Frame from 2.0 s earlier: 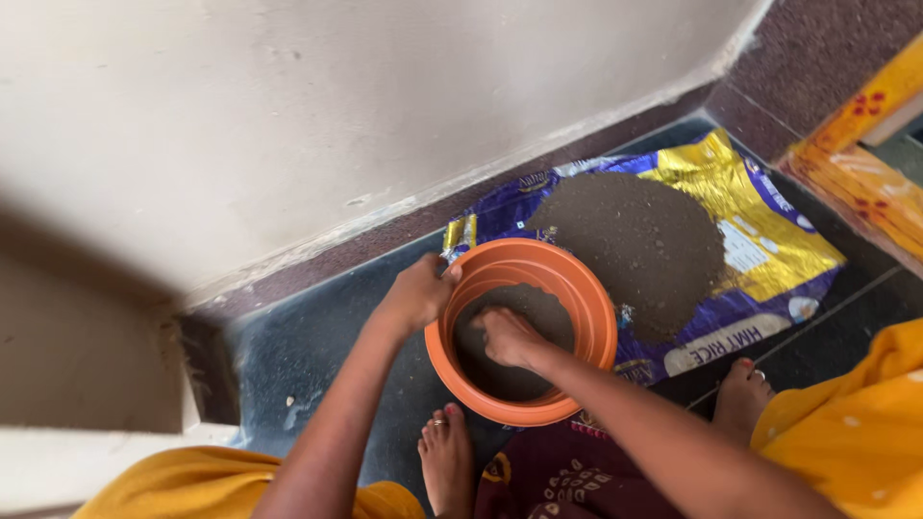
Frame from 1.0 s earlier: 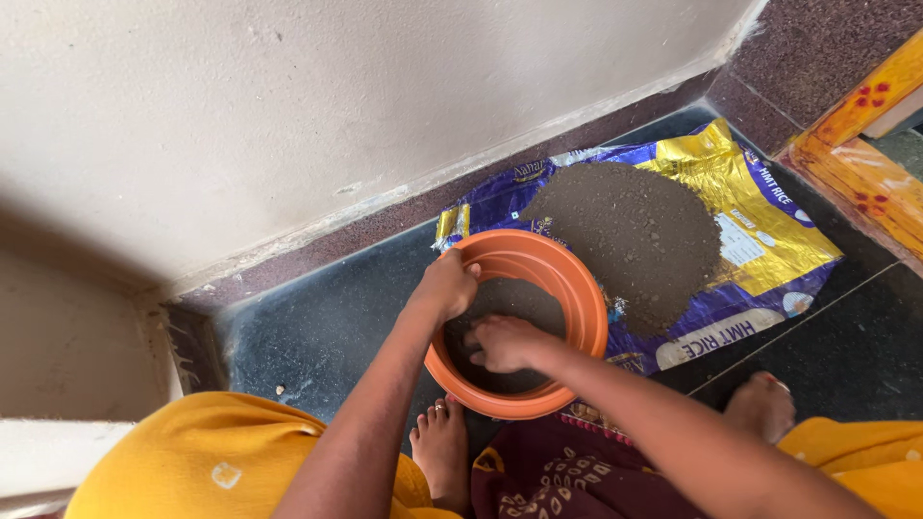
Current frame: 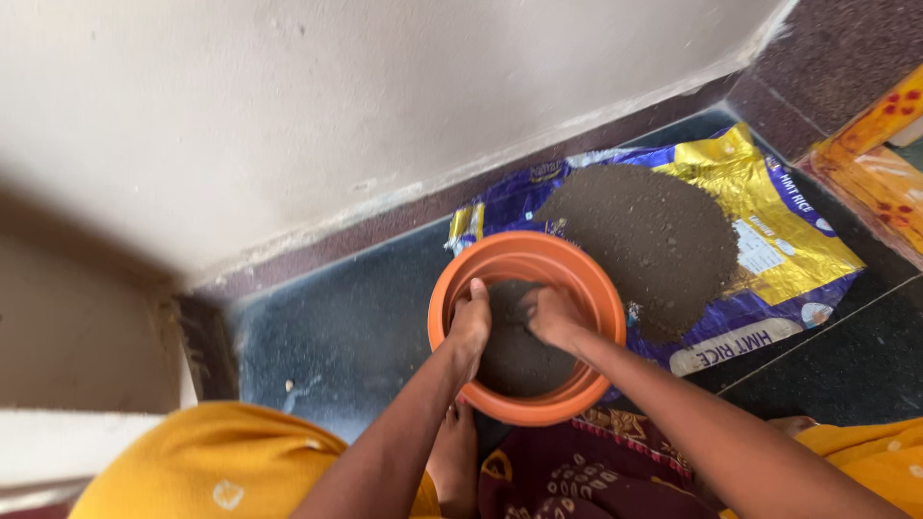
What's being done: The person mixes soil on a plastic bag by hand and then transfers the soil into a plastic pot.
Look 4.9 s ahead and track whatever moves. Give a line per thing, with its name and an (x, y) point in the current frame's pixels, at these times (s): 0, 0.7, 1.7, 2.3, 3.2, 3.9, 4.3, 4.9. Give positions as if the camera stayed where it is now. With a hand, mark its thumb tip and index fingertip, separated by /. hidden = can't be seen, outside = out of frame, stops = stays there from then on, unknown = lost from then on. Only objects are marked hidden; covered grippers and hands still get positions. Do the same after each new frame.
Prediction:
handful of dark soil: hidden hidden (517, 288) (551, 231) (692, 209) (687, 212) (684, 210) hidden
left hand: (474, 280)/(469, 297) (480, 306)/(477, 328) (503, 295)/(501, 287) (502, 212)/(532, 226) (556, 155)/(582, 174) (543, 147)/(557, 159) (540, 146)/(554, 154) (561, 136)/(578, 142)
right hand: (532, 320)/(519, 318) (517, 280)/(501, 281) (522, 272)/(502, 273) (568, 206)/(546, 197) (720, 179)/(696, 185) (690, 180)/(679, 172) (690, 179)/(676, 178) (681, 195)/(681, 188)

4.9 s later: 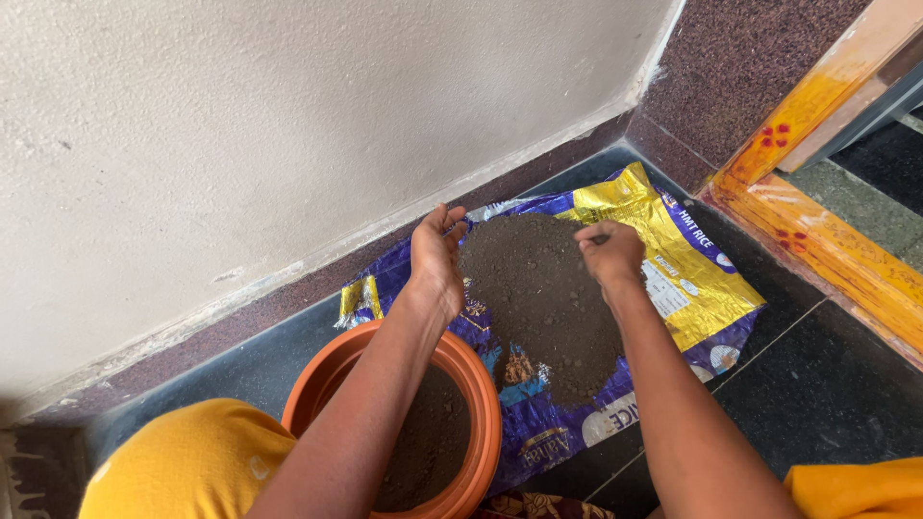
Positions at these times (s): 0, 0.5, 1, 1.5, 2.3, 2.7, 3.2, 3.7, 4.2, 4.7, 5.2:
orange plastic pot: (392, 424) (392, 424) (427, 421) (422, 422) (418, 433) (418, 436) (415, 441) stops
left hand: (441, 209)/(465, 210) (449, 292)/(426, 269) (356, 357)/(354, 334) (359, 351)/(354, 337) (359, 353)/(353, 339) stops
right hand: (580, 244)/(579, 237) (493, 319)/(470, 312) (464, 408)/(444, 388) (423, 410)/(405, 389) (449, 389)/(417, 370) (432, 463)/(404, 429) (432, 356)/(418, 358) (445, 434)/(422, 419) (420, 400)/(434, 386) (429, 387)/(442, 395) (406, 463)/(391, 405)

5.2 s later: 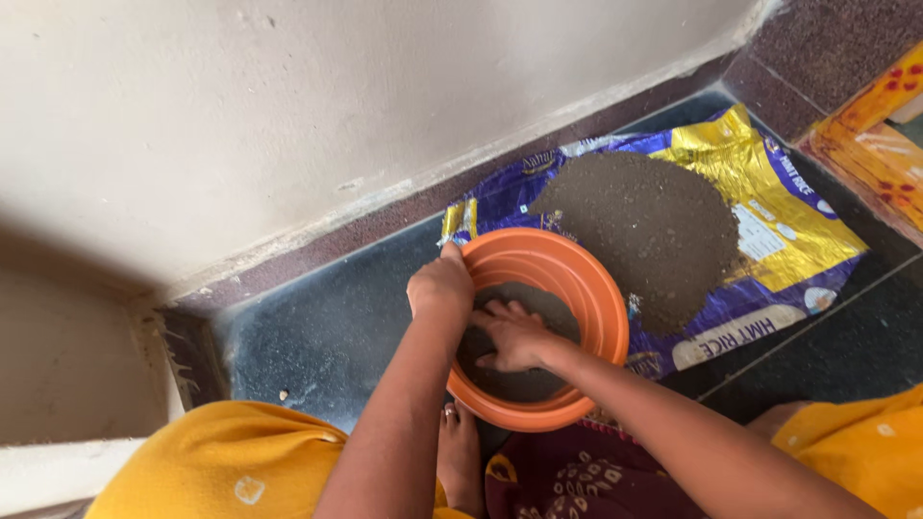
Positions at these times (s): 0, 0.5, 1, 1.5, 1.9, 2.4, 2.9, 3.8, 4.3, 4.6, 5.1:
right hand: (486, 368)/(472, 318) (517, 312)/(532, 310) (559, 335)/(558, 330) (506, 364)/(499, 340) (514, 294)/(510, 287) (496, 373)/(486, 328) (502, 301)/(516, 326) (495, 327)/(510, 321) (537, 320)/(526, 302) (521, 381)/(505, 348) (524, 291)/(522, 301)

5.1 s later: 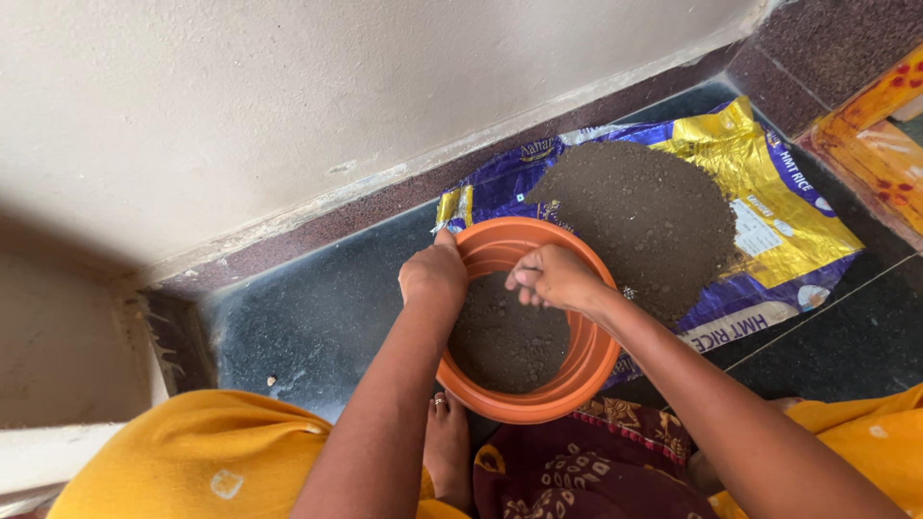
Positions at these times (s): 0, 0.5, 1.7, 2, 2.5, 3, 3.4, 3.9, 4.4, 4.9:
right hand: (515, 278)/(513, 289) (507, 296)/(507, 296) (475, 304)/(466, 289) (480, 322)/(460, 315) (489, 320)/(498, 324) (513, 280)/(505, 287) (517, 385)/(502, 352) (502, 299)/(514, 300) (460, 356)/(463, 312) (494, 290)/(520, 315)

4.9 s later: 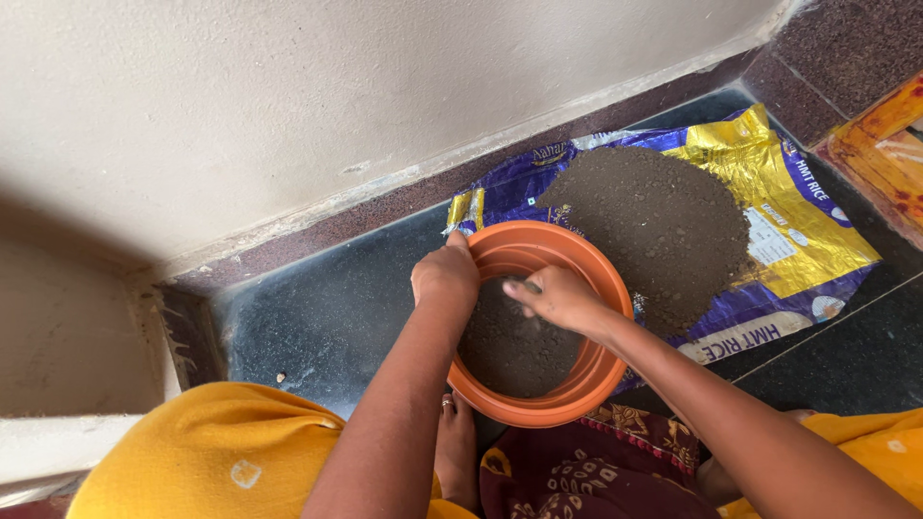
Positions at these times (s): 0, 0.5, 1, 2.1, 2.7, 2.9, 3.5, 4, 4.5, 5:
right hand: (508, 292)/(533, 317) (515, 300)/(518, 301) (485, 362)/(463, 318) (503, 373)/(539, 342) (516, 308)/(513, 282) (527, 304)/(522, 285) (508, 355)/(509, 325) (489, 298)/(491, 277) (516, 367)/(502, 332) (514, 304)/(507, 295)

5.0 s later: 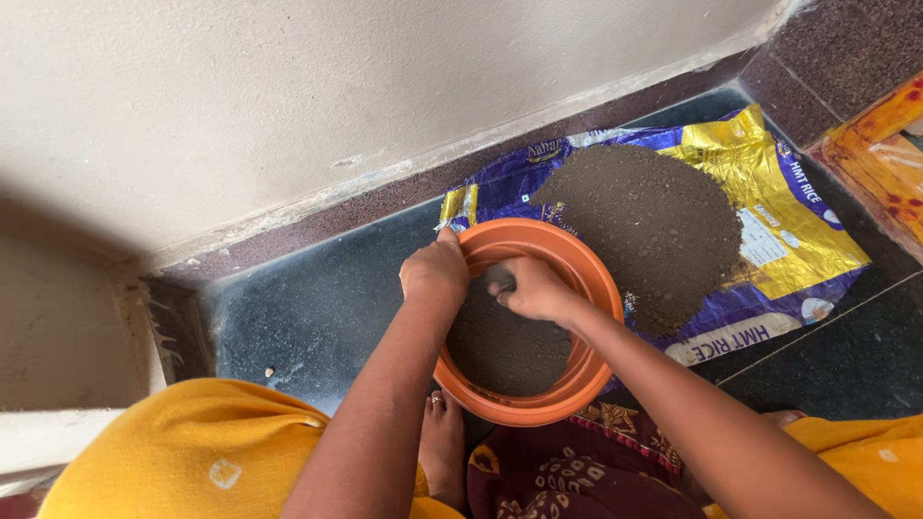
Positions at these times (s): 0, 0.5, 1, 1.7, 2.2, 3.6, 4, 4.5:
right hand: (499, 299)/(492, 290) (492, 357)/(547, 351) (503, 285)/(516, 304) (496, 282)/(506, 289) (482, 341)/(508, 313) (482, 335)/(480, 329) (492, 302)/(491, 282) (486, 313)/(539, 337)

